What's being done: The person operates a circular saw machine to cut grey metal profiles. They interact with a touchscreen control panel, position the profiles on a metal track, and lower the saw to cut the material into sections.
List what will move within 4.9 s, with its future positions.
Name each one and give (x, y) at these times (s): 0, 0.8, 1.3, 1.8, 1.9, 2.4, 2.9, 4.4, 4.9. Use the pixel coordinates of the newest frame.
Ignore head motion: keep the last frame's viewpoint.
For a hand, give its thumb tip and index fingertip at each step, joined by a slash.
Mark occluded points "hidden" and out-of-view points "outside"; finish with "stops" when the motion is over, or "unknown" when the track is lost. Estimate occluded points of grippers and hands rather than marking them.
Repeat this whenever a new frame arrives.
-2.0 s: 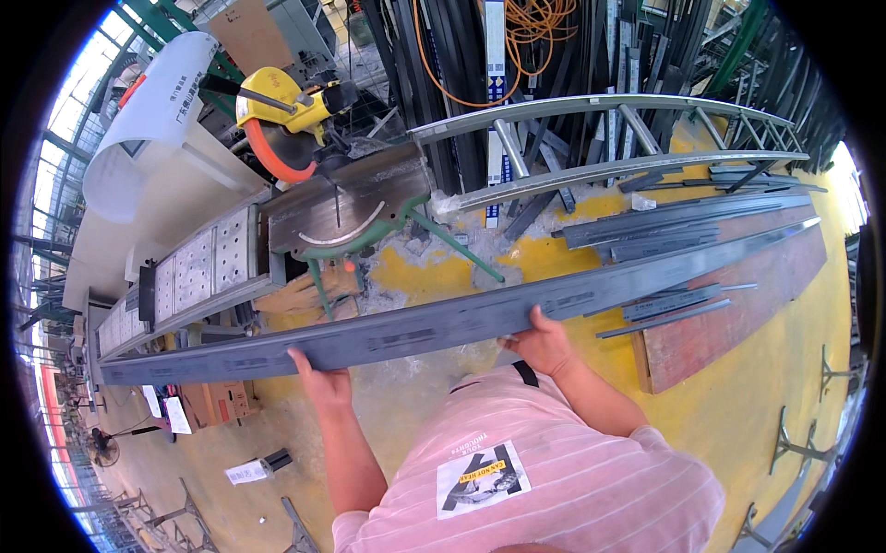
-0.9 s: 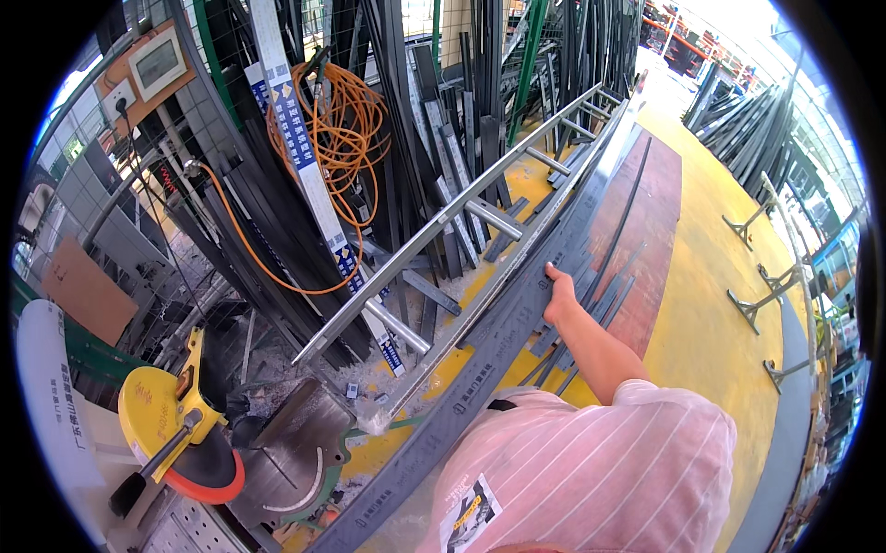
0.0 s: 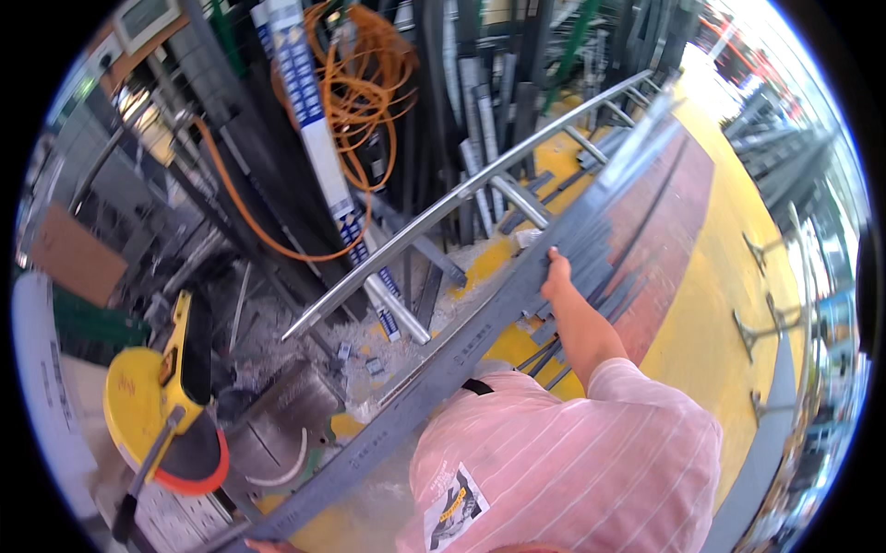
yellow circular saw head with orange guard and lever: (159, 415) (159, 415) (159, 415) (159, 415) (159, 415) (159, 415) (159, 415) (227, 429) (189, 499)
long grey metal profile: (519, 293) (465, 292) (464, 262) (444, 275) (445, 271) (442, 277) (438, 278) (404, 324) (311, 352)
right hand: (551, 247)/(544, 255) (490, 292)/(459, 272) (520, 237)/(491, 213) (485, 265)/(456, 241) (485, 263)/(457, 240) (483, 265)/(455, 243) (483, 264)/(453, 243) (339, 542)/(334, 534) outside

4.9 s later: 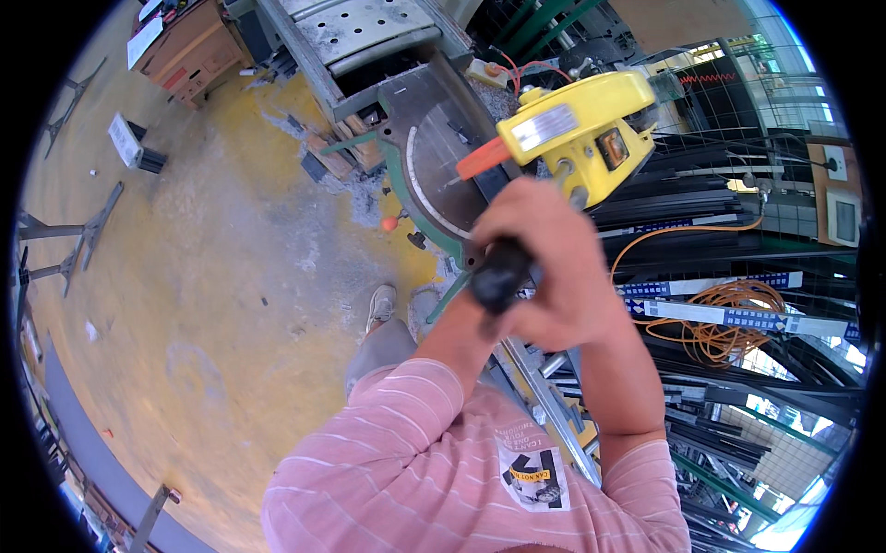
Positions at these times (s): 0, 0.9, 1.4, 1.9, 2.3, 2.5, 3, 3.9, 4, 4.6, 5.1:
yellow circular saw head with orange guard and lever: (570, 131) (648, 143) (630, 126) stops
long grey metal profile: (554, 263) (592, 381) (594, 390) (577, 387) (550, 311) (511, 272) (477, 190) (479, 166) (485, 168) (476, 180) (478, 181)
left hand: (524, 234)/(518, 253) (531, 244)/(522, 266) (529, 243)/(519, 265) (515, 246)/(505, 260) (439, 218)/(436, 225) (459, 177)/(457, 188) (372, 42)/(371, 50) (407, 51)/(405, 62) (411, 48)/(402, 64) (429, 75)/(410, 89) (433, 73)/(420, 89)
right hand: (471, 320)/(488, 235) (790, 154)/(774, 110) (598, 328)/(590, 323) (588, 412)/(584, 403) (568, 362)/(564, 354) (536, 310)/(530, 304) (499, 264)/(495, 253) (499, 259)/(482, 256) (504, 292)/(489, 289) (563, 354)/(556, 344) (568, 353)/(562, 342)

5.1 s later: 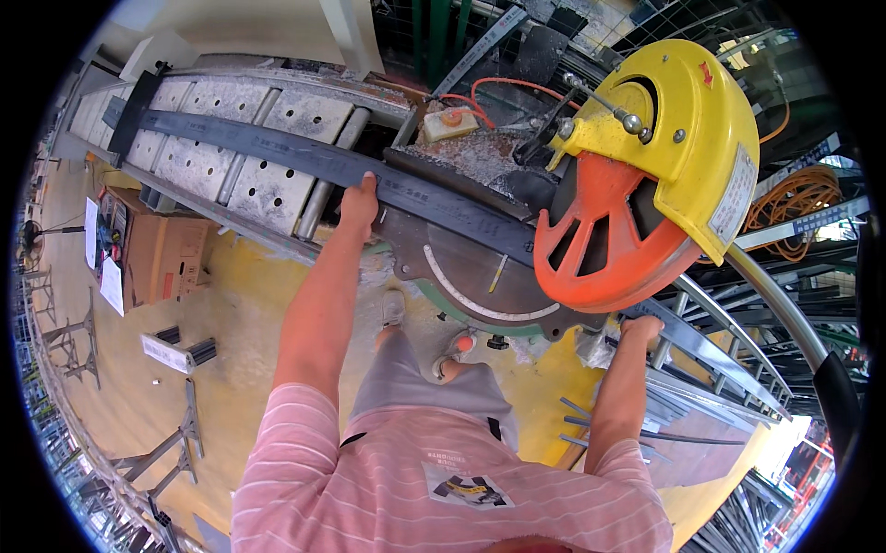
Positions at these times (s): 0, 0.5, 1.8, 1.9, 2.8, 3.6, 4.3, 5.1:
yellow circular saw head with orange guard and lever: (653, 169) (628, 161) (657, 201) (660, 210) (638, 171) stops
long grey metal profile: (491, 231) (429, 243) (674, 473) (765, 541) (684, 335) (514, 249) (455, 217) (480, 227)
cut grey metal profile section: hidden hidden hidden (306, 186) (214, 192) stops
left hand: (368, 172)/(370, 189) (374, 172)/(376, 180) (334, 182)/(335, 179) (337, 201)/(332, 193) (239, 200)/(228, 204) (276, 160)/(287, 158) (319, 159)/(329, 160) (353, 181)/(341, 200)
right hand: (664, 321)/(652, 309) (821, 400)/(829, 322) (740, 507)/(685, 477) (790, 499)/(732, 476) (655, 313)/(647, 311) (648, 314)/(639, 303) (621, 298)/(607, 294) (653, 319)/(635, 308)

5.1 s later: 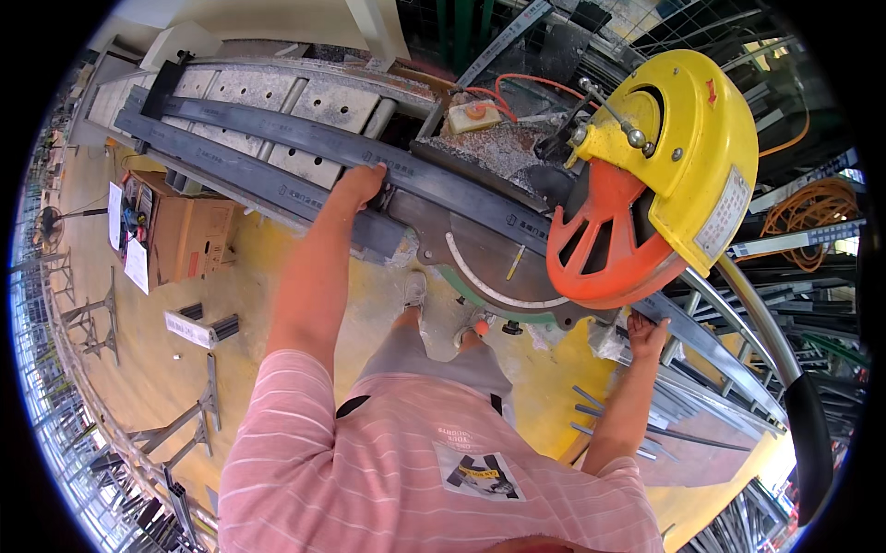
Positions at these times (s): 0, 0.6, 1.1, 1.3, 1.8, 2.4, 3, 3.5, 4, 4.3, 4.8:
yellow circular saw head with orange guard and lever: (658, 173) (658, 173) (649, 224) (596, 218) (589, 224) (630, 208) (621, 175) (621, 175) (621, 175) hidden hidden
long grey metal profile: (505, 217) (517, 224) (612, 282) (638, 305) (633, 307) (578, 349) (578, 349) (578, 349) hidden hidden hidden
cut grey metal profile section: (242, 173) (242, 173) (242, 173) (242, 173) (242, 173) (242, 173) (242, 173) (245, 146) (173, 209) (107, 264) (156, 418)
cut grey metal profile section: hidden hidden hidden hidden hidden (331, 168) (229, 152) (214, 155) (136, 258) (87, 349) (149, 462)
left hand: (384, 166)/(372, 184) (387, 153)/(386, 164) (378, 144)/(381, 150) (377, 144)/(383, 149) (373, 139)/(380, 145) (361, 168)/(361, 164) (310, 184)/(303, 180) (246, 150)/(261, 152) (165, 348)/(159, 317) (135, 468)/(120, 426) (142, 479)/(144, 474)
right hand: (668, 319)/(651, 306) (653, 312)/(634, 317) (677, 493)/(620, 470) (514, 417)/(500, 429) (489, 432)/(493, 432) (495, 394)/(551, 361) (426, 277)/(444, 232) (390, 262)/(402, 215) (435, 320)/(416, 305) (317, 313)/(301, 313) (197, 371)/(193, 340)

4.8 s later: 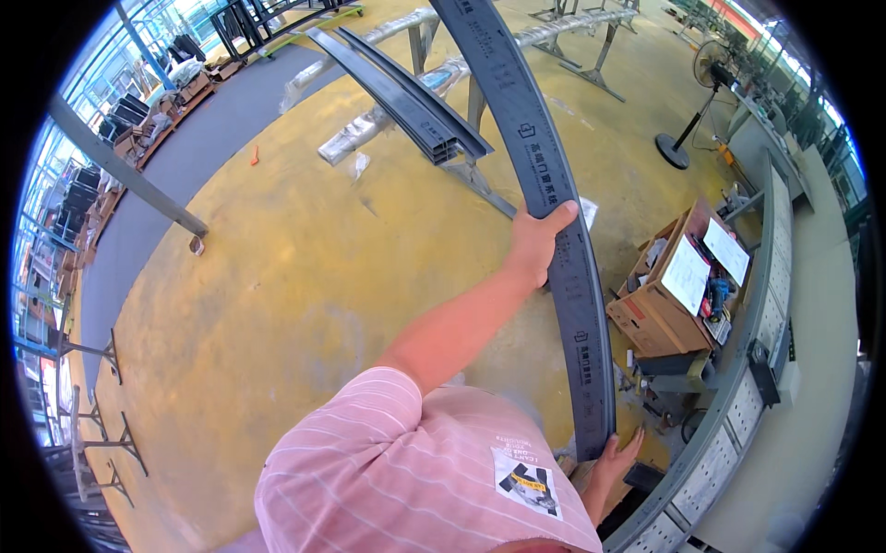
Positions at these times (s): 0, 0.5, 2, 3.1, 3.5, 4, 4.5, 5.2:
cut grey metal profile section: (550, 187) (462, 115) (395, 111) (380, 95) (381, 90) (400, 96) hidden hidden
cut grey metal profile section: (543, 180) (471, 95) (392, 88) (380, 85) (385, 84) (399, 102) hidden hidden
short grey metal profile: (415, 91) (415, 91) (412, 81) (387, 78) (393, 80) (407, 95) hidden hidden
left hand: (575, 207)/(565, 201) (485, 88)/(487, 95) (376, 74)/(360, 82) (364, 75)/(364, 84) (366, 78)/(375, 78) (385, 154)/(388, 164) (471, 378)/(470, 375) outside
right hand: (613, 434)/(630, 428) (619, 280)/(633, 233) (469, 129)/(482, 129) (421, 102)/(424, 96) (417, 106)/(422, 99) (479, 263)/(482, 276) (395, 483)/(392, 481) (334, 551)/(337, 546)

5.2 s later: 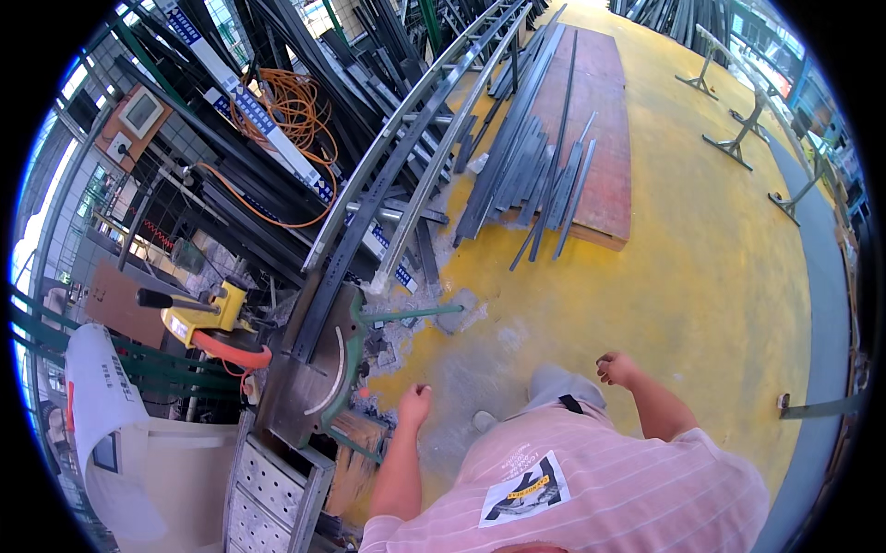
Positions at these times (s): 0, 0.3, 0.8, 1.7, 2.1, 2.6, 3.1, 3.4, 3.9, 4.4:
long grey metal profile: (399, 159) (399, 159) (433, 131) (461, 104) (474, 96) (479, 126) (458, 143) (440, 169) (417, 209) (346, 315)
left hand: (427, 388)/(423, 389) (392, 268)/(383, 262) (370, 261)/(351, 244) (433, 188)/(407, 186) (431, 233)/(413, 229) (426, 274)/(405, 267) (415, 288)/(401, 289) (405, 351)/(401, 355) (364, 366)/(366, 365) (296, 461)/(298, 457)
right hand: (601, 364)/(598, 366) (593, 360)/(593, 364) (556, 204)/(554, 209) (519, 206)/(519, 214) (472, 135)/(460, 150) (476, 125)/(470, 134) (452, 156)/(455, 165) (431, 198)/(428, 204) (395, 280)/(398, 295) (375, 260)/(374, 272)

